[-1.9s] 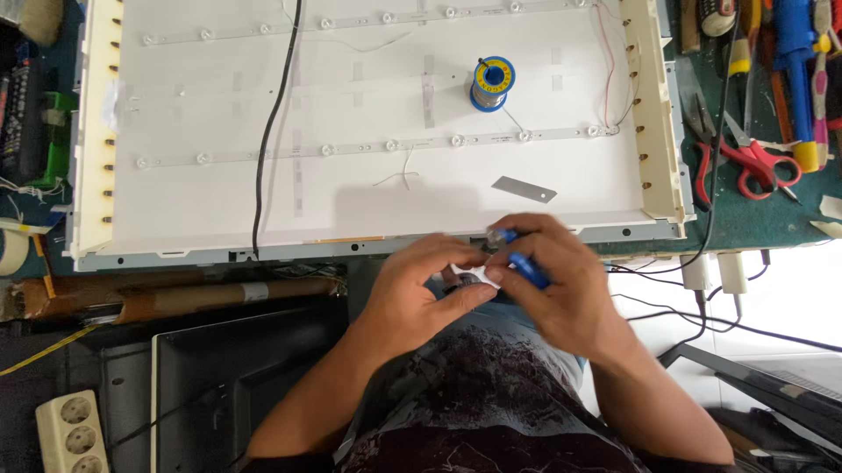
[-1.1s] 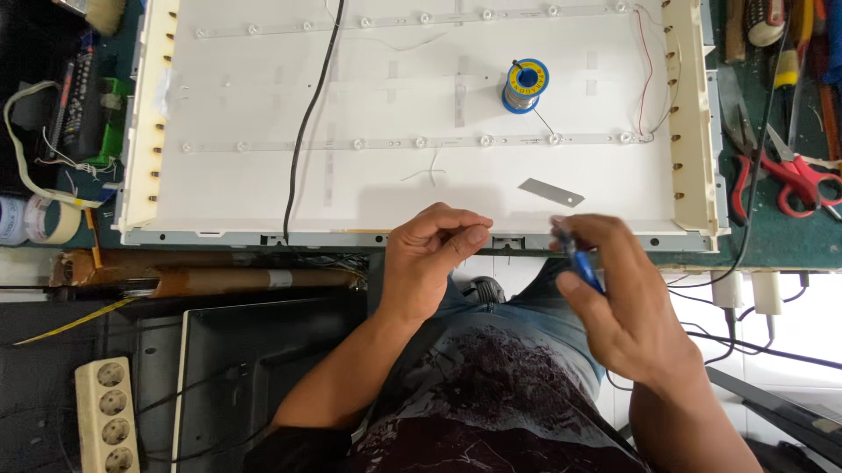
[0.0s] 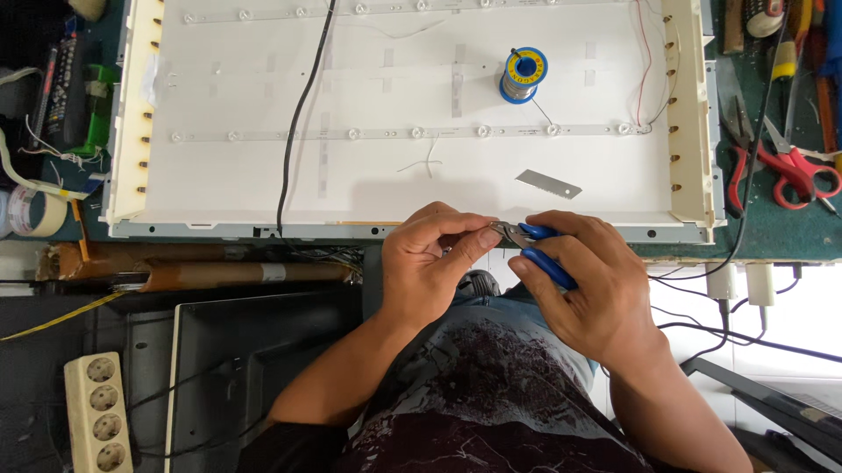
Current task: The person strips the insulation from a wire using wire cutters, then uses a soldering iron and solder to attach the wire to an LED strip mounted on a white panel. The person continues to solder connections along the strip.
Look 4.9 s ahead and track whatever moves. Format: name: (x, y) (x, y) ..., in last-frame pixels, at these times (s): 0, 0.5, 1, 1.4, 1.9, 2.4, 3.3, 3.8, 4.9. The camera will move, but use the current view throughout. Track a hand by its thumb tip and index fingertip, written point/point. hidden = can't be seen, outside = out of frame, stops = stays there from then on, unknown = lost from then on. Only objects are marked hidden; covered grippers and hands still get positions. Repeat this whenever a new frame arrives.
blue-handled wire cutters: (534, 247) (535, 249) (721, 159) (538, 239) (560, 230) (532, 238) (535, 226) (534, 231) (822, 108)
short thin white wire: (479, 231) (479, 230) (469, 265) (483, 206) (487, 227) (497, 228) (476, 213) (480, 215) (475, 184)
left hand: (493, 237)/(491, 223) (494, 236)/(492, 225) (491, 244)/(489, 239) (489, 204)/(486, 190) (480, 221)/(478, 207) (508, 245)/(511, 237) (489, 219)/(486, 207) (496, 220)/(491, 206) (476, 190)/(474, 179)
right hand: (518, 262)/(532, 251) (520, 260)/(547, 265) (760, 152)/(662, 170) (491, 251)/(519, 233) (545, 223)/(533, 237) (515, 244)/(518, 245) (519, 235)/(529, 237) (521, 234)/(537, 249) (797, 117)/(828, 110)

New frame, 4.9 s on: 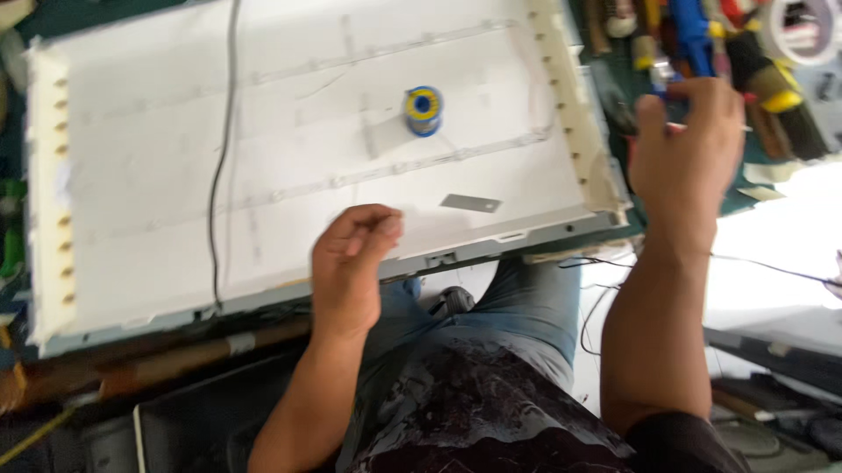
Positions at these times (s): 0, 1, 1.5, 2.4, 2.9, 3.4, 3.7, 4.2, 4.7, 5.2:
blue-handled wire cutters: (671, 89) hidden hidden (662, 34) hidden hidden hidden hidden hidden hidden
short thin white wire: (393, 221) (342, 195) (347, 170) (400, 94) (375, 192) (376, 253) (377, 293) (373, 306) stops
blue and yellow solder spool: (422, 110) (422, 110) (422, 110) (412, 113) (397, 223) (380, 228) stops
orange soldering iron: hidden outside outside (701, 141) (567, 280) (539, 280) (526, 299) (517, 307) stops
left hand: (396, 226)/(392, 215) (342, 200)/(338, 193) (342, 172)/(342, 168) (397, 89)/(399, 92) (392, 195)/(394, 194) (367, 236)/(369, 237) (378, 285)/(377, 288) (387, 295)/(380, 300) stops
right hand: (655, 101)/(675, 91) outside outside (768, 175)/(740, 137) (593, 285)/(593, 271) (551, 290)/(557, 275) (540, 304)/(539, 295) (529, 312)/(530, 305) (527, 315)/(524, 308) (525, 314)/(523, 308)

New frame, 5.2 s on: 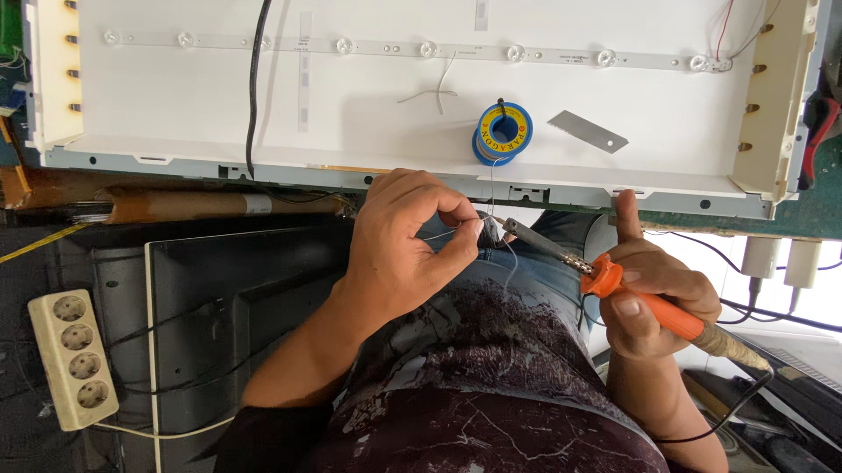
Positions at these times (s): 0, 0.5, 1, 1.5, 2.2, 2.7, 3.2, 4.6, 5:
short thin white wire: (450, 231) (449, 231) (448, 233) (442, 231) (473, 226) (473, 255) (477, 228) (481, 218) (480, 217)
orange soldering iron: (612, 281) (613, 281) (612, 281) (632, 314) (582, 227) (563, 260) (622, 262) (612, 284) (612, 283)
left hand: (472, 222)/(464, 227) (470, 221)/(463, 226) (471, 221)/(462, 227) (467, 216)/(459, 223) (467, 234)/(475, 228) (483, 290)/(487, 271) (480, 229)/(479, 226) (489, 210)/(490, 208) (489, 209)/(490, 207)
right hand: (628, 294)/(626, 286) (631, 296)/(630, 287) (626, 294)/(628, 288) (667, 339)/(673, 324) (499, 252)/(571, 268) (532, 289)/(523, 271) (616, 321)/(612, 299) (636, 300)/(634, 291) (639, 298)/(633, 290)

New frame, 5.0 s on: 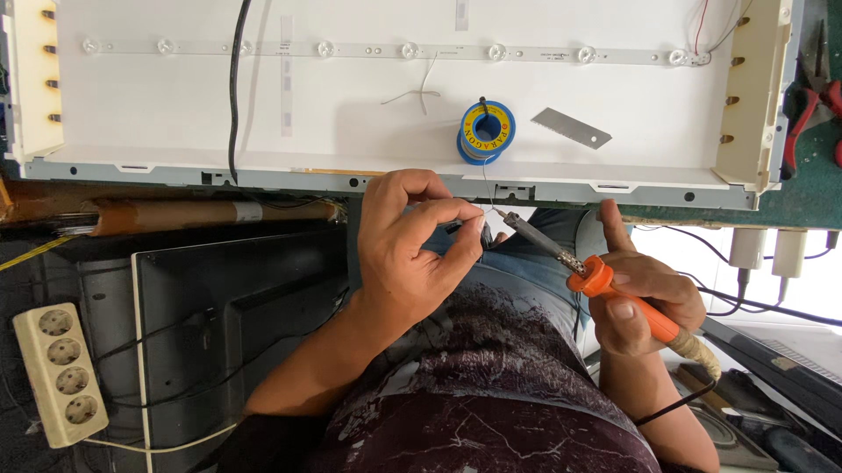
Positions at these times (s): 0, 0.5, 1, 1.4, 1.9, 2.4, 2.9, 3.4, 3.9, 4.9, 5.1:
short thin white wire: (466, 221) (465, 221) (464, 219) (467, 222) (542, 163) (575, 110) (602, 65) (626, 27) (622, 31) stops
orange soldering iron: (600, 282) (600, 281) (600, 279) (620, 311) (676, 286) (806, 142) (765, 111) (730, 120) (716, 119) stops
left hand: (474, 212)/(475, 210) (475, 210)/(476, 209) (473, 208)/(474, 208) (472, 211)/(473, 212) (528, 158)/(525, 154) (594, 61)/(589, 78) (585, 77)/(576, 77) (589, 69)/(579, 82) (584, 76)/(575, 80) stops
right hand: (627, 296)/(621, 288) (626, 296)/(620, 287) (623, 293)/(621, 287) (645, 331)/(638, 328) (696, 321)/(709, 291) (823, 161)/(836, 151) (785, 119)/(800, 99) (748, 134)/(764, 117) (727, 137)/(745, 118) stops

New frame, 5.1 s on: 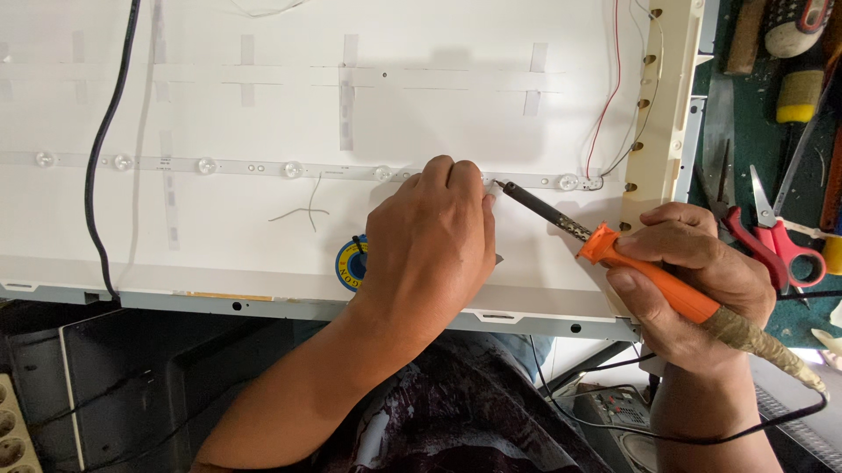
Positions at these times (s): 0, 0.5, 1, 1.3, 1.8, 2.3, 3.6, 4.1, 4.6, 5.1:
short thin white wire: (491, 188) (491, 187) (491, 187) (491, 192) (482, 213) (482, 213) (482, 213) (482, 195) stops
orange soldering iron: (609, 250) (619, 253) (624, 248) (649, 268) (628, 457) (683, 369) (773, 231) (668, 212) (642, 162) (624, 157)
left hand: (482, 198)/(463, 208) (483, 197)/(466, 205) (481, 196)/(464, 204) (462, 199)/(453, 211) (407, 174)/(443, 189) (417, 178)/(432, 184) (437, 176)/(415, 196) (467, 188)/(453, 204) (458, 189)/(460, 184) (457, 193)/(459, 183)
right hand: (617, 269)/(635, 253) (634, 271)/(646, 252) (640, 267)/(655, 250) (666, 294)/(687, 272) outside/(654, 466) (707, 409)/(716, 381) (783, 269)/(810, 238) (686, 240)/(707, 215) (657, 180)/(680, 154) (646, 172)/(661, 148)

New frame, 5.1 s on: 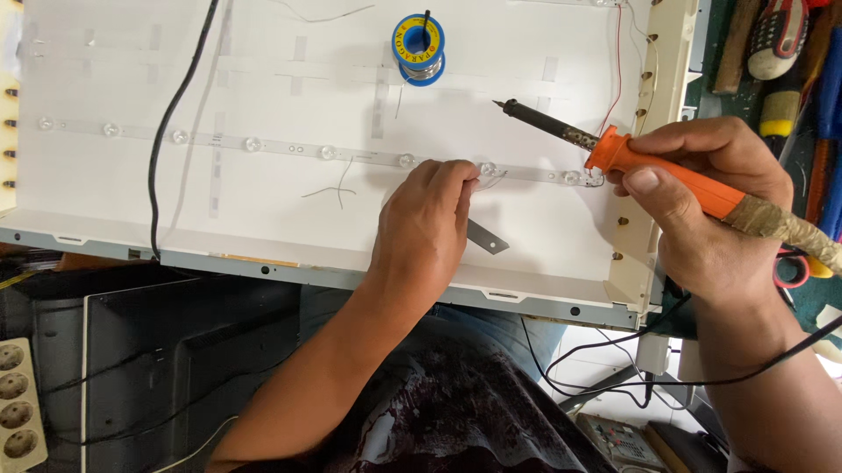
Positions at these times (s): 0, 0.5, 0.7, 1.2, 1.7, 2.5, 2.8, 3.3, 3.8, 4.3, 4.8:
orange soldering iron: (616, 154) (607, 154) (599, 141) (605, 141) (597, 153) (600, 157) (598, 156) (599, 153) (594, 161) (580, 176) (576, 176)
left hand: (468, 185)/(471, 175) (455, 187)/(449, 182) (460, 185)/(453, 181) (461, 182)/(450, 173) (457, 182)/(456, 179) (478, 228)/(461, 184) (476, 234)/(461, 184) (460, 196)/(456, 190) (462, 194)/(457, 179) stops
right hand: (633, 165)/(647, 147) (626, 158)/(637, 141) (620, 135)/(626, 128) (627, 132)/(633, 125) (615, 150)/(626, 137) (619, 153)/(626, 143) (619, 154)/(622, 143) (619, 149)/(624, 139) (609, 158)/(618, 146) (594, 180)/(602, 160) (589, 183)/(595, 163)

